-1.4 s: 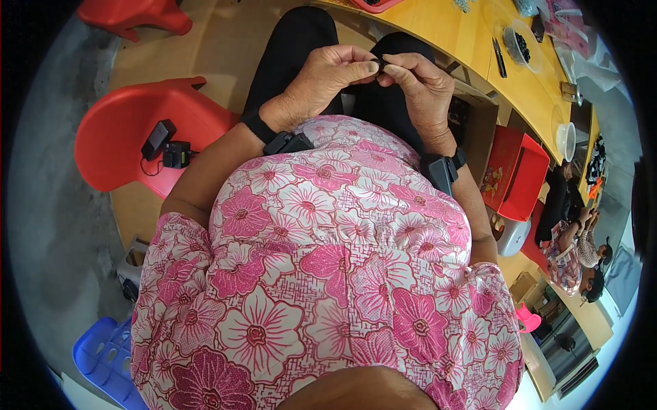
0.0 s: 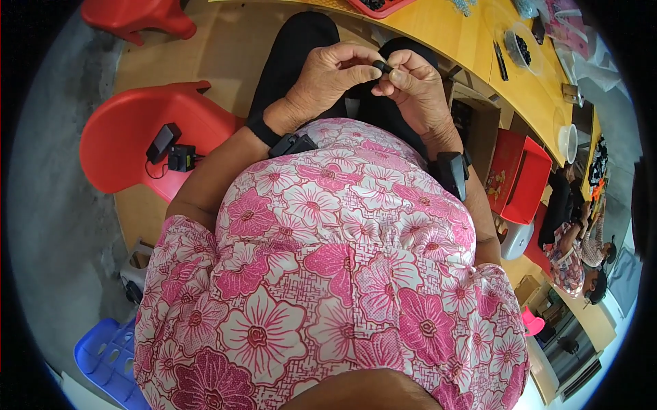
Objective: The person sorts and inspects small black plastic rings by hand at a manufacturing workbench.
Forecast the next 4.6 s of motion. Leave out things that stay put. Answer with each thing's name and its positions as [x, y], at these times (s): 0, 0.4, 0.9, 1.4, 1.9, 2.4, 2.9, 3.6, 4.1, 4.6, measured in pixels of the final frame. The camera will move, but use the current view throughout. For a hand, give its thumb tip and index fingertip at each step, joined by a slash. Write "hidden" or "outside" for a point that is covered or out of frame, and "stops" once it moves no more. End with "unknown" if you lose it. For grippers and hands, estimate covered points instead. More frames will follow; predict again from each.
left hand: [375, 73]/[378, 64] [378, 75]/[380, 63] [375, 70]/[377, 62] [378, 70]/[380, 58] [376, 69]/[381, 58] [379, 71]/[385, 59] [373, 72]/[378, 60] [367, 75]/[373, 59] [382, 89]/[391, 59] [384, 80]/[390, 57]
right hand: [394, 72]/[389, 63] [396, 72]/[379, 68] [401, 62]/[381, 71] [402, 62]/[383, 68] [387, 73]/[379, 63] [387, 73]/[380, 63] [383, 74]/[372, 61] [383, 70]/[365, 65] [375, 78]/[368, 66] [377, 72]/[368, 65]

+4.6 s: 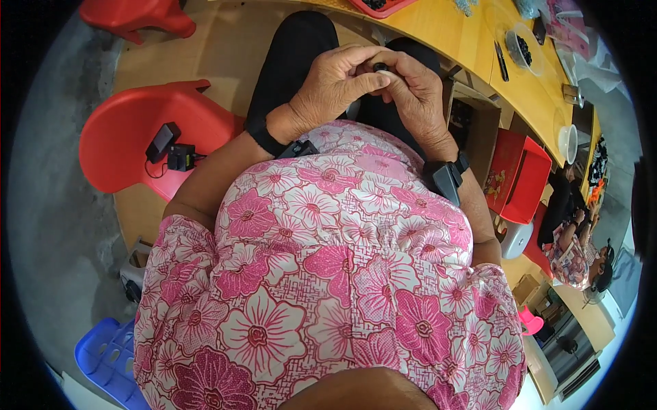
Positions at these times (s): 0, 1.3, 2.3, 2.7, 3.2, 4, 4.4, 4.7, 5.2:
black plastic ring housing: hidden hidden [393, 41] [368, 51] [358, 60] [359, 61] [352, 54] [367, 49] [370, 74]
small black plastic insert: hidden hidden hidden hidden hidden hidden hidden [420, 17] [455, 44]
left hand: [390, 82]/[395, 59] [353, 71]/[364, 65] [389, 51]/[395, 28] [368, 60]/[370, 48] [356, 68]/[360, 61] [359, 69]/[361, 62] [353, 62]/[356, 53] [366, 58]/[368, 48] [369, 81]/[371, 75]
right hand: [382, 74]/[373, 66] outside [407, 41]/[388, 36] [384, 48]/[378, 54] outside outside outside [421, 21]/[423, 11] [463, 41]/[456, 37]

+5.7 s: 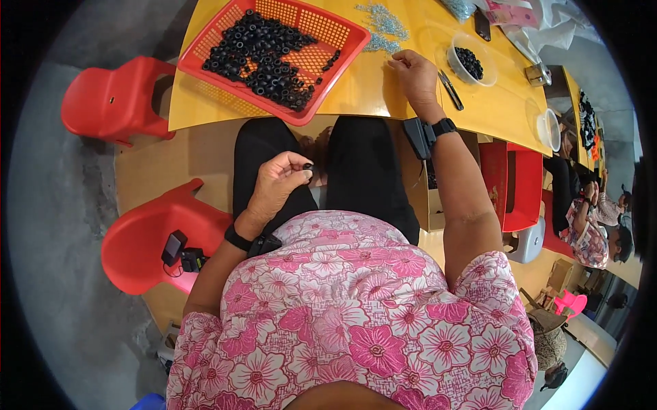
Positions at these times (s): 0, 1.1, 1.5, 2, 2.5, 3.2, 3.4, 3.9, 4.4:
black plastic ring housing: [308, 166] [346, 141] [345, 160] [342, 161] [331, 173] stops
tiny metal spring: hidden [353, 139] [350, 157] [346, 160] [335, 172] hidden hidden hidden hidden
left hand: [308, 174]/[309, 166] [344, 148]/[344, 139] [342, 165]/[344, 152] [343, 169]/[341, 158] [331, 182]/[332, 172] stops
right hand: [393, 61]/[395, 58] [360, 140]/[365, 145] [354, 159]/[360, 166] [369, 142]/[363, 153] [356, 165]/[343, 157] [350, 177]/[343, 163] [350, 176]/[343, 162] [353, 174]/[347, 164] [353, 168]/[345, 160]

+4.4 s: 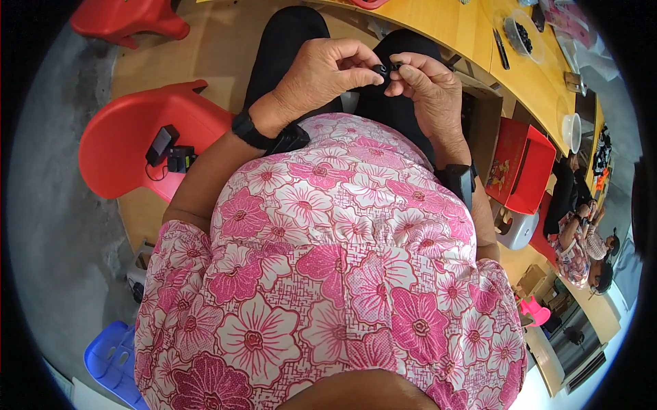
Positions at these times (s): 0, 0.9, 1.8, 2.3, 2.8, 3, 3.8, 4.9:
small black plastic insert: [395, 67] [386, 71] [380, 72] [384, 66] [386, 64] [384, 66] [385, 62] [380, 67]
right hand: [403, 67]/[394, 58] [394, 71]/[386, 62] [384, 76]/[381, 68] [389, 72]/[387, 63] [389, 68]/[387, 64] [388, 68]/[385, 65] [391, 65]/[393, 60] [388, 66]/[382, 60]

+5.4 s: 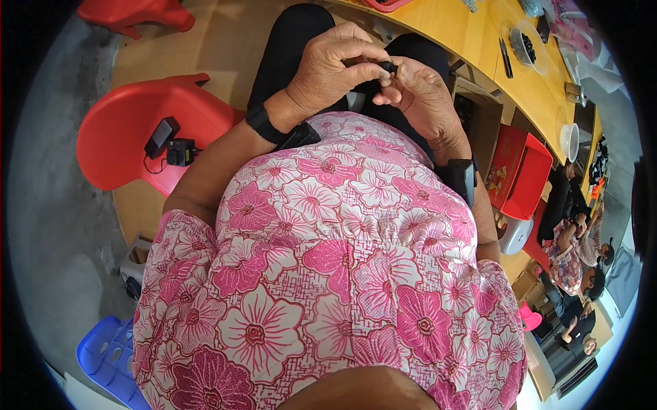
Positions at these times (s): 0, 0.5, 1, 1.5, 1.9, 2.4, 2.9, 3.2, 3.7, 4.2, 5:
left hand: [380, 72]/[383, 59] [382, 71]/[382, 62] [382, 72]/[383, 61] [382, 71]/[388, 56] [389, 78]/[395, 44] [384, 71]/[391, 54] [381, 72]/[384, 61] [384, 70]/[387, 61] [382, 67]/[384, 62] [380, 66]/[382, 60] [381, 69]/[386, 51]
right hand: [403, 65]/[378, 64] [409, 61]/[390, 71] [403, 61]/[385, 71] [398, 64]/[384, 66] [391, 74]/[388, 57] [406, 63]/[385, 65] [408, 63]/[385, 75] [406, 62]/[386, 75] [402, 57]/[389, 53] [399, 58]/[387, 53] [396, 59]/[381, 67]

